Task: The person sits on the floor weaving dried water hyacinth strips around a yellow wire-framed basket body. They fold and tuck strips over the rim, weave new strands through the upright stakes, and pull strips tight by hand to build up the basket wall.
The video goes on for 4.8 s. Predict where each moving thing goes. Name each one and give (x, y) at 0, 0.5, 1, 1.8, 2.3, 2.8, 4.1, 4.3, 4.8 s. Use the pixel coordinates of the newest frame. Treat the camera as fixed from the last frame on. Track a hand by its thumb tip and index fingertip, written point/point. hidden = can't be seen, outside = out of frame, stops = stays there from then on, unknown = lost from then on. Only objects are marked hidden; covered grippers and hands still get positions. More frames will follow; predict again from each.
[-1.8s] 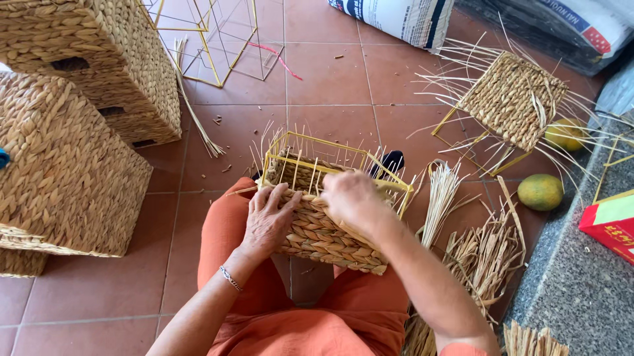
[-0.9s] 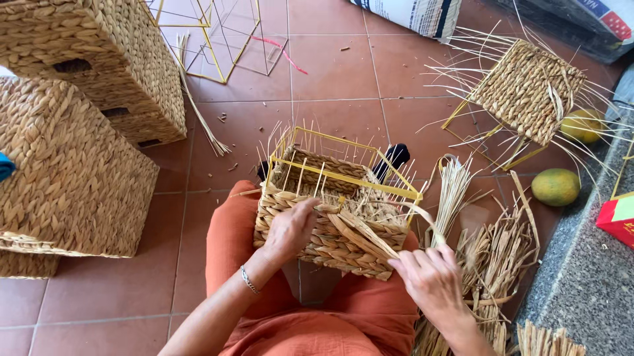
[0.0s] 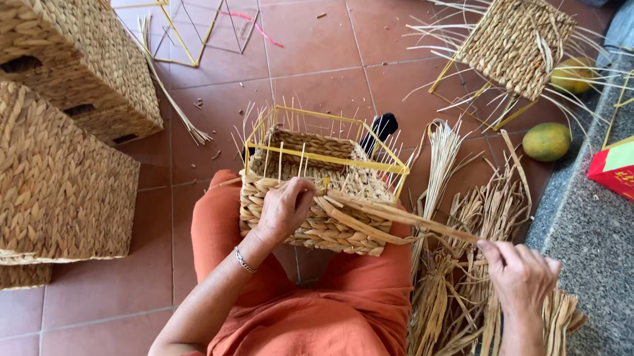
water hyacinth weaving strands: (391, 214) (374, 211) (357, 207) (367, 196) (363, 188) (355, 194) (372, 209) (373, 208) (363, 202)
left hand: (311, 193)/(310, 188) (337, 183)/(337, 178) (321, 211)/(343, 186) (332, 198)/(339, 174) (336, 196)/(335, 188) (339, 204)/(340, 196) (340, 198)/(350, 186) (347, 198)/(356, 190) (352, 221)/(359, 195)
right hand: (477, 249)/(492, 253) (359, 238)/(368, 226) (362, 219)/(368, 212) (350, 210)/(357, 204) (343, 215)/(345, 208) (358, 198)/(361, 183) (359, 228)/(375, 218) (362, 229)/(370, 218) (369, 204)/(369, 197)

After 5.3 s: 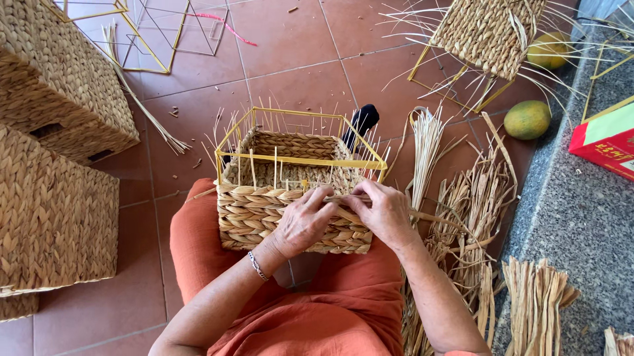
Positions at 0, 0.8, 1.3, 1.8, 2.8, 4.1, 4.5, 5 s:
woven basket with yellow wire frame: (298, 183) (297, 182) (296, 182) (296, 182) (296, 182) (278, 184) stops
water hyacinth weaving strands: (347, 203) (360, 207) (371, 207) (370, 202) (364, 201) (354, 211) (355, 214) (353, 202)
left hand: (325, 214)/(330, 206) (328, 206)/(339, 190) (336, 207)/(353, 188) (358, 224)/(346, 202) (338, 218)/(347, 201) (323, 196)/(322, 180) (327, 197)/(338, 191) (340, 221)/(335, 206)
right hand: (345, 201)/(356, 194) (355, 222)/(370, 213) (382, 216)/(390, 207) (377, 190)/(384, 187) (344, 219)/(348, 216) (364, 215)/(377, 207) (359, 234)/(366, 224) (354, 195)/(360, 192)

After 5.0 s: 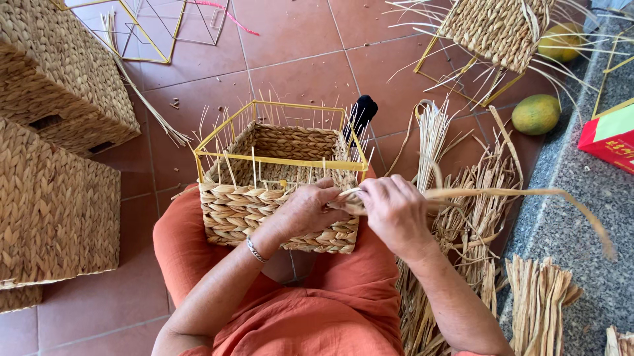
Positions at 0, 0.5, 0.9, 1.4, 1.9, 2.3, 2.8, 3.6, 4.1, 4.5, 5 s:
woven basket with yellow wire frame: (280, 179) (280, 176) (282, 178) (288, 184) (283, 181) (280, 178) (279, 178) (284, 182) (292, 183) (284, 183) (281, 180)
water hyacinth weaving strands: (357, 199) (356, 194) (357, 215) (370, 210) (401, 215) (367, 201) (368, 189) (361, 187) (366, 186) (388, 201) (380, 201)
left hand: (343, 218)/(339, 202) (331, 213)/(340, 200) (336, 202)/(335, 198) (345, 189)/(348, 165) (347, 209)/(354, 194) (345, 191)/(343, 178) (368, 204)/(352, 193) (214, 197)/(193, 178) (218, 191)/(206, 177) (212, 191)/(195, 174) (348, 207)/(353, 189)
right hand: (358, 191)/(365, 188) (351, 199)/(364, 188) (358, 209)/(367, 210) (375, 230)/(385, 219) (454, 222)/(464, 217) (389, 190)/(390, 187) (366, 174)/(375, 174) (375, 192)/(372, 190) (398, 184)/(386, 193) (464, 189)/(453, 191) (391, 207)/(379, 197)

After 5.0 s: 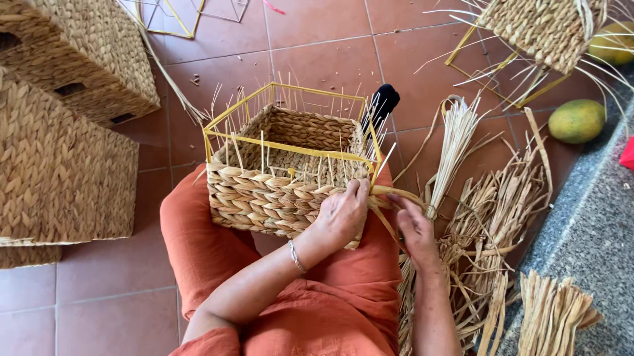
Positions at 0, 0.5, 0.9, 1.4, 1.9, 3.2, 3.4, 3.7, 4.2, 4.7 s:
woven basket with yellow wire frame: (291, 168) (286, 166) (286, 166) (248, 148) (231, 154) (318, 163) (318, 162) (311, 158) (319, 158) (320, 158)
water hyacinth weaving strands: (391, 200) (382, 199) (378, 195) (304, 156) (249, 161) (259, 191) (261, 188) (251, 190) (263, 187) (263, 194)
left hand: (358, 203)/(364, 184) (359, 194)/(363, 190) (372, 188)/(359, 191) (254, 150)/(254, 159) (194, 162)/(199, 172) (235, 177)/(232, 167) (238, 179)/(238, 165) (253, 192)/(250, 172) (244, 183)/(243, 176) (247, 176)/(240, 165)
right hand: (402, 208)/(391, 195) (395, 201)/(394, 195) (374, 188)/(370, 188) (357, 144)/(358, 140) (324, 84)/(324, 93) (283, 180)/(280, 165) (284, 170)/(284, 165) (254, 169)/(250, 163) (283, 173)/(285, 167) (266, 184)/(276, 180)

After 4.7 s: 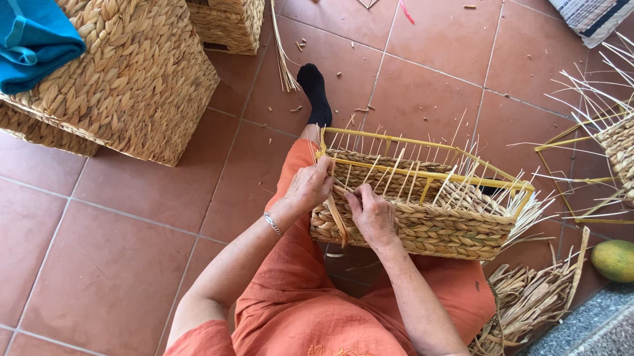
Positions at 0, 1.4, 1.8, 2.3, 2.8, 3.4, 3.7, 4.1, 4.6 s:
water hyacinth weaving strands: (340, 201) (343, 197) (354, 195) (354, 196) (366, 200) (367, 201) (380, 199) (360, 191) (367, 192)
left hand: (333, 176)/(333, 164) (326, 198)/(351, 175) (348, 202)/(352, 170) (340, 192)/(340, 188) (344, 184)/(354, 168) (347, 201)/(356, 192) (347, 187)/(344, 181) (347, 183)/(342, 173) (357, 199)/(359, 187)
right hand: (346, 193)/(358, 194) (354, 207)/(357, 200) (363, 182)/(365, 176) (355, 190)/(372, 195) (365, 214)/(383, 200) (385, 206)/(374, 198) (419, 181)/(402, 175) (356, 191)/(359, 180) (369, 190)/(376, 179)

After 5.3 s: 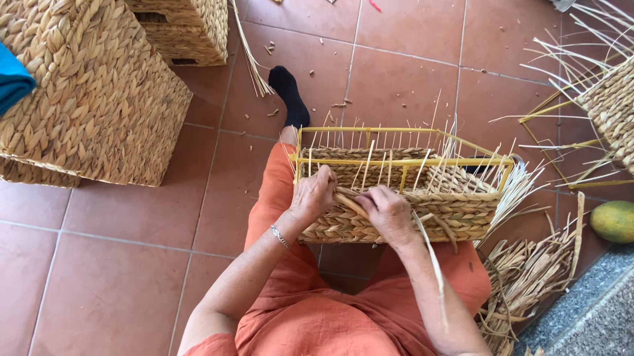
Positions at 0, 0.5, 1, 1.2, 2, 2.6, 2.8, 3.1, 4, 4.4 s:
woven basket with yellow wire frame: (398, 189) (396, 191) (395, 190) (397, 190) (396, 190) (394, 191) (391, 190) (382, 188) (355, 175) (370, 184)
water hyacinth weaving strands: (349, 201) (363, 201) (367, 192) (366, 184) (361, 187) (354, 193) (362, 198) (389, 201) (365, 176) (386, 191)
single dried water hyacinth strip: hidden hidden hidden hidden hidden hidden hidden hidden outside (547, 326)
left hand: (336, 180)/(333, 173) (335, 184)/(339, 173) (345, 193)/(347, 186) (342, 184)/(340, 177) (347, 189)/(350, 185) (341, 186)/(339, 181) (341, 176)/(336, 168) (334, 185)/(333, 180) (304, 164)/(303, 162) (318, 178)/(322, 172)
right hand: (358, 200)/(369, 199) (385, 204)/(396, 201) (381, 199)/(388, 194) (351, 197)/(359, 185) (359, 186)/(364, 180) (358, 192)/(376, 193) (375, 200)/(393, 202) (435, 209)/(450, 213) outside (550, 316)/(552, 314)

